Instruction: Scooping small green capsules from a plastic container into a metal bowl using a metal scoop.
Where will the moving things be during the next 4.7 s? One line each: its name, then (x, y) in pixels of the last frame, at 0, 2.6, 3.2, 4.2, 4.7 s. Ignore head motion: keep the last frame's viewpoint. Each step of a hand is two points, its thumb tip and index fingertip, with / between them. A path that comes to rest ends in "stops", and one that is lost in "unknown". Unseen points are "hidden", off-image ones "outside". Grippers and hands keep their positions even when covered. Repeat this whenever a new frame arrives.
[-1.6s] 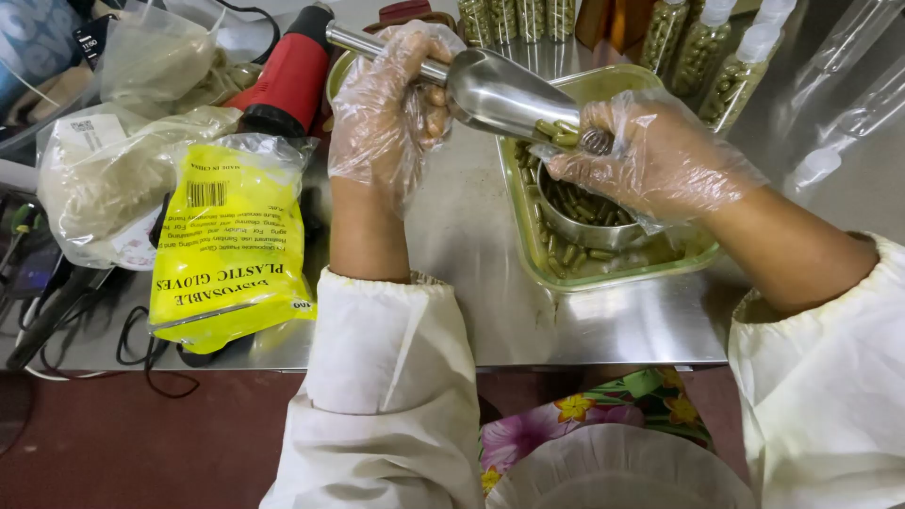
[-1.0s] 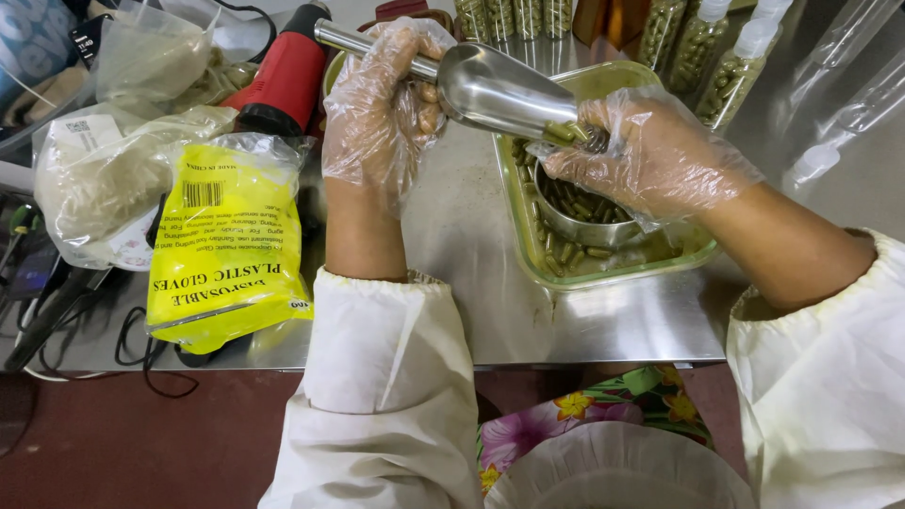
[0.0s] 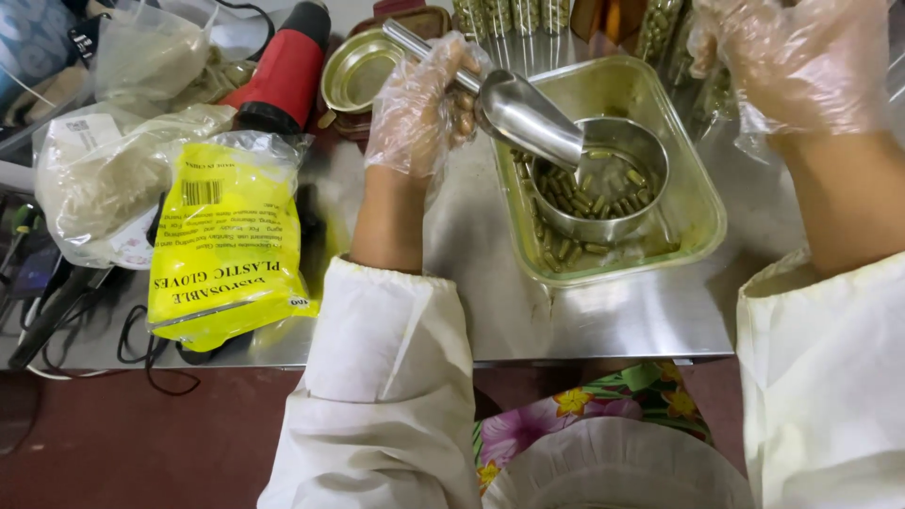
metal scoop: (509, 103) (523, 171) (538, 197) (495, 138) (517, 109)
small clear plastic bottle: (735, 78) (645, 137) (651, 132) (630, 137) (645, 146)
round metal bowl: (600, 178) (594, 205) (603, 198) (588, 197) (594, 207)
left hand: (460, 43)/(471, 72) (501, 122)/(510, 134) (490, 150)/(492, 160) (425, 122)/(445, 117) (459, 72)/(472, 77)
right hand: outside/(718, 38) (634, 110)/(581, 127) (596, 131)/(582, 133) (635, 115)/(610, 94) (702, 105)/(685, 97)

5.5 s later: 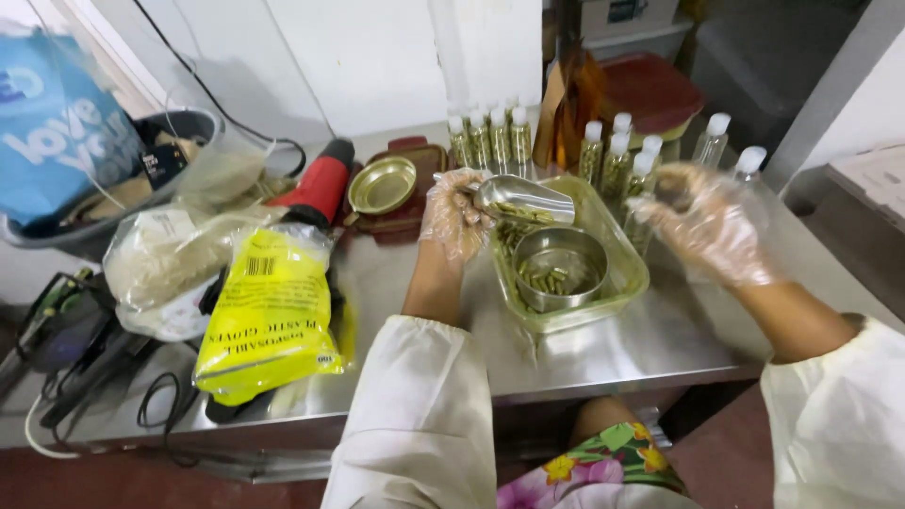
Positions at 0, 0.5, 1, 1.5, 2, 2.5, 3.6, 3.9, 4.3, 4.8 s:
metal scoop: (513, 198) (513, 181) (487, 176) (484, 182) (494, 189) (489, 195) stops
small clear plastic bottle: (676, 205) (641, 217) (584, 204) (570, 225) (569, 230) (565, 235) stops
left hand: (477, 173)/(481, 178) (471, 161)/(476, 167) (439, 155)/(451, 160) (434, 146)/(452, 161) (440, 152)/(453, 163) (433, 154)/(450, 167) stops
right hand: (633, 198)/(655, 168) (642, 197)/(646, 200) (552, 180)/(564, 201) (536, 246)/(566, 243) (533, 243)/(526, 226) (530, 248)/(541, 254) (533, 254)/(530, 247) (529, 250)/(527, 249) (528, 247)/(532, 241) (531, 249)/(531, 249)

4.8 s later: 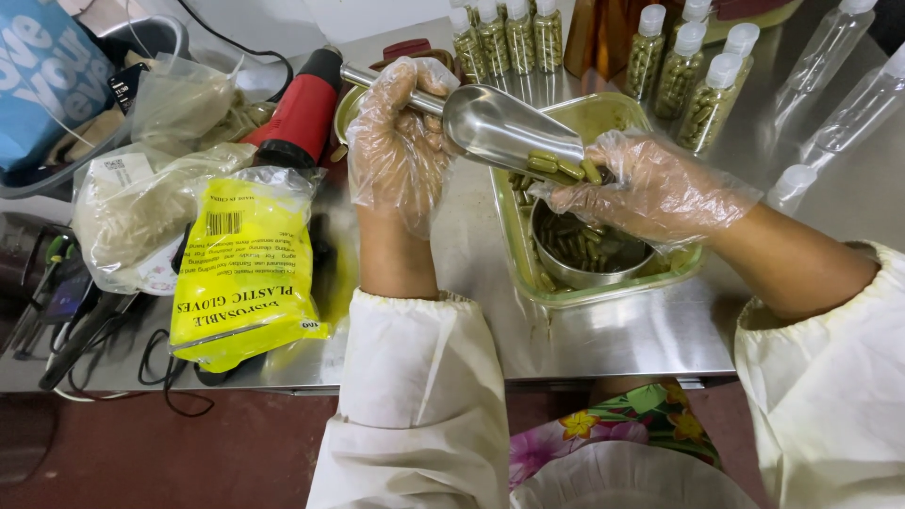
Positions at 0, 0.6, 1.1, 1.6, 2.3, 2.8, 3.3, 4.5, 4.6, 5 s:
metal scoop: (488, 124) (486, 122) (485, 125) (486, 127) (475, 111) (478, 112) (502, 138) (525, 133) stops
small clear plastic bottle: (608, 181) (617, 178) (615, 181) (612, 181) (615, 173) (616, 173) (605, 191) (687, 114) (685, 116) (687, 123)
left hand: (408, 68)/(432, 89) (407, 73)/(425, 89) (406, 72)/(419, 85) (408, 72)/(419, 86) (391, 65)/(403, 81) (391, 64)/(408, 76) (424, 68)/(444, 87) (463, 75)/(476, 98) (460, 75)/(475, 100) (466, 80)/(476, 101)
right hand: (554, 199)/(556, 195) (560, 195)/(565, 184) (561, 202)/(540, 190) (562, 208)/(539, 169) (566, 182)/(589, 187) (575, 188)/(603, 181) (550, 218)/(556, 200) (633, 87)/(663, 103) (632, 88)/(668, 110) (633, 93)/(667, 120)

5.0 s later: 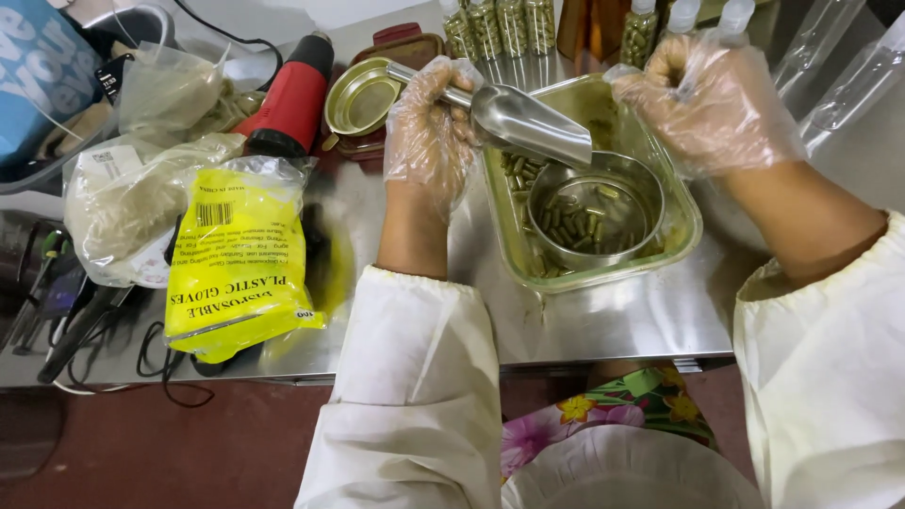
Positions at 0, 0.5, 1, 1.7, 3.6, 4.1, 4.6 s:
metal scoop: (515, 119) (528, 133) (527, 135) (528, 136) (519, 157) (561, 150) (543, 171)
small clear plastic bottle: (676, 105) (644, 130) (633, 143) (629, 147) hidden hidden hidden
left hand: (450, 64)/(461, 87) (476, 70)/(486, 90) (470, 69)/(480, 85) (474, 73)/(484, 87) (534, 102)/(532, 116) (522, 113)/(553, 122) (565, 119)/(557, 150)
right hand: (622, 75)/(656, 102) (584, 107)/(625, 120) (579, 130)/(638, 136) (581, 136)/(631, 130) (613, 185)/(613, 183) (619, 141)/(593, 156) (628, 183)/(613, 205)

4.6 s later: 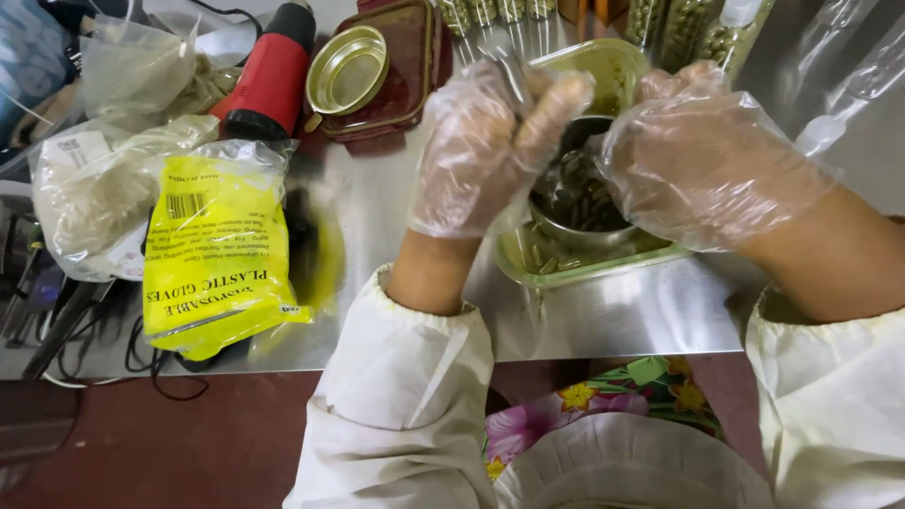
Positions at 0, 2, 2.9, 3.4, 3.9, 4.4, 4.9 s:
metal scoop: (544, 148) (582, 182) (538, 126) (548, 123) (486, 104) (488, 121) (510, 119)
small clear plastic bottle: hidden (697, 101) (721, 89) (711, 98) (675, 113) (615, 154) (624, 151)
left hand: (569, 87)/(561, 124) (581, 129)/(526, 165) (489, 51)/(472, 120) (495, 59)/(474, 102) (407, 39)/(410, 89) (404, 41)/(408, 102) (431, 18)/(408, 87)
right hand: (642, 159)/(624, 185) (634, 52)/(650, 44) (654, 122)/(704, 79) (681, 74)/(702, 51) (709, 72)/(657, 54) (553, 197)/(591, 182) (557, 185)/(551, 93)

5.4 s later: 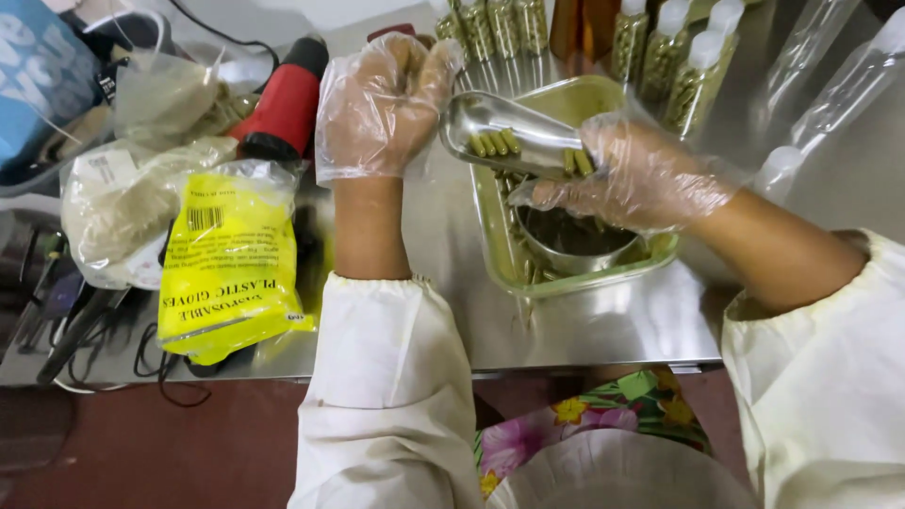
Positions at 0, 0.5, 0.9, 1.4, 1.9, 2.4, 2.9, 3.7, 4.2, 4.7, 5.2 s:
metal scoop: (498, 133) (486, 138) (486, 139) (483, 133) (486, 135) (486, 146) (480, 144) (477, 136) (514, 110) (526, 106) (526, 116)
small clear plastic bottle: (601, 170) (594, 173) (592, 174) (593, 171) (592, 172) (590, 176) (588, 177) (612, 152) (651, 135) (621, 168) (682, 137)
left hand: (447, 45)/(404, 99) (430, 51)/(395, 111) (415, 47)/(396, 96) (399, 46)/(383, 92) (404, 49)/(386, 92) (414, 51)/(385, 100) (409, 49)/(385, 97) (419, 52)/(418, 99) (467, 92)/(483, 103) (461, 58)/(511, 95) (469, 57)/(516, 100)
right hand: (551, 198)/(583, 181) (541, 200)/(573, 196) (536, 198)/(545, 178) (535, 199)/(571, 195) (537, 198)/(563, 187) (533, 208)/(577, 193) (534, 208)/(567, 195) (566, 147)/(567, 153) (573, 125)/(604, 147) (563, 202)/(600, 185) (727, 99)/(687, 80)

